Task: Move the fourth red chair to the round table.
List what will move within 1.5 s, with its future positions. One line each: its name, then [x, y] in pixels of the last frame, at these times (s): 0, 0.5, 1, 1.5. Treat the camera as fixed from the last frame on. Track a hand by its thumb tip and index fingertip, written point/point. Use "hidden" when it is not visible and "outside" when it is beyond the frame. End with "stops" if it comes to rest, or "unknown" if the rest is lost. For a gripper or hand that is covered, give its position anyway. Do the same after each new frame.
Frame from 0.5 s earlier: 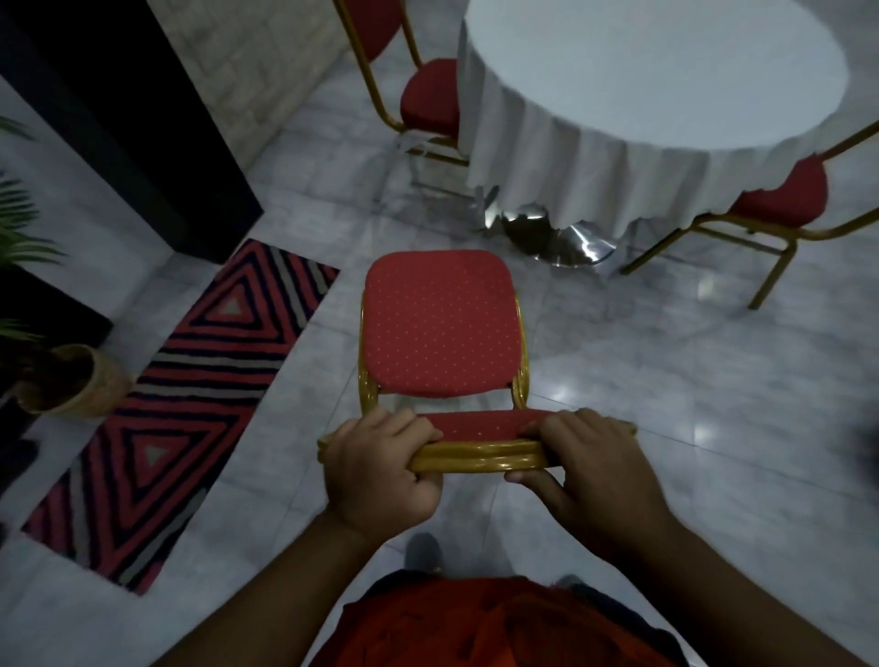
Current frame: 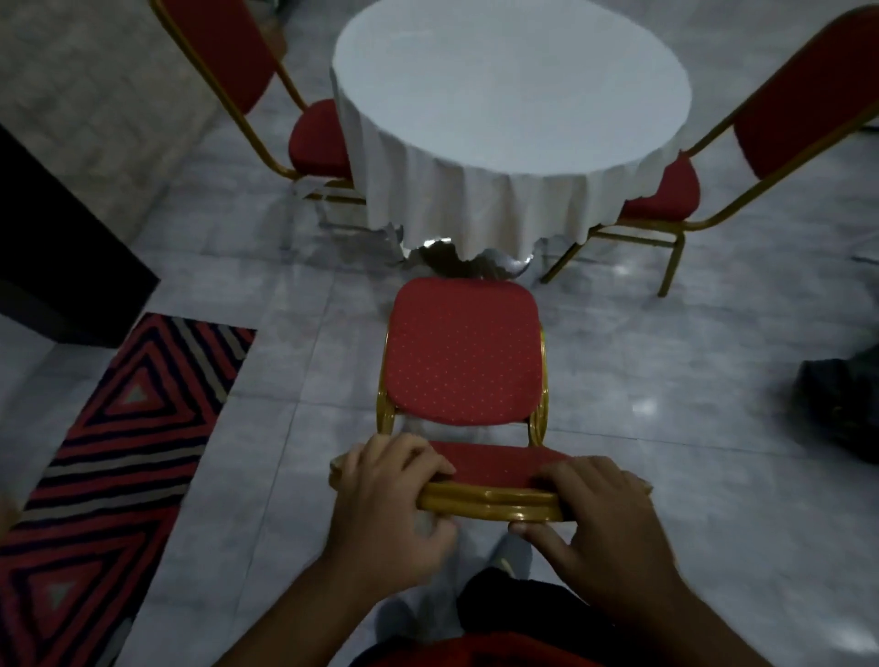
red chair with gold frame: [467, 395] [507, 301] [495, 264] [503, 253]
left hand: [452, 522]/[456, 481] [512, 350]/[489, 355] [513, 295]/[494, 307] [523, 259]/[502, 279]
right hand: [511, 522]/[531, 491] [551, 363]/[563, 367] [540, 300]/[554, 314] [551, 266]/[556, 289]

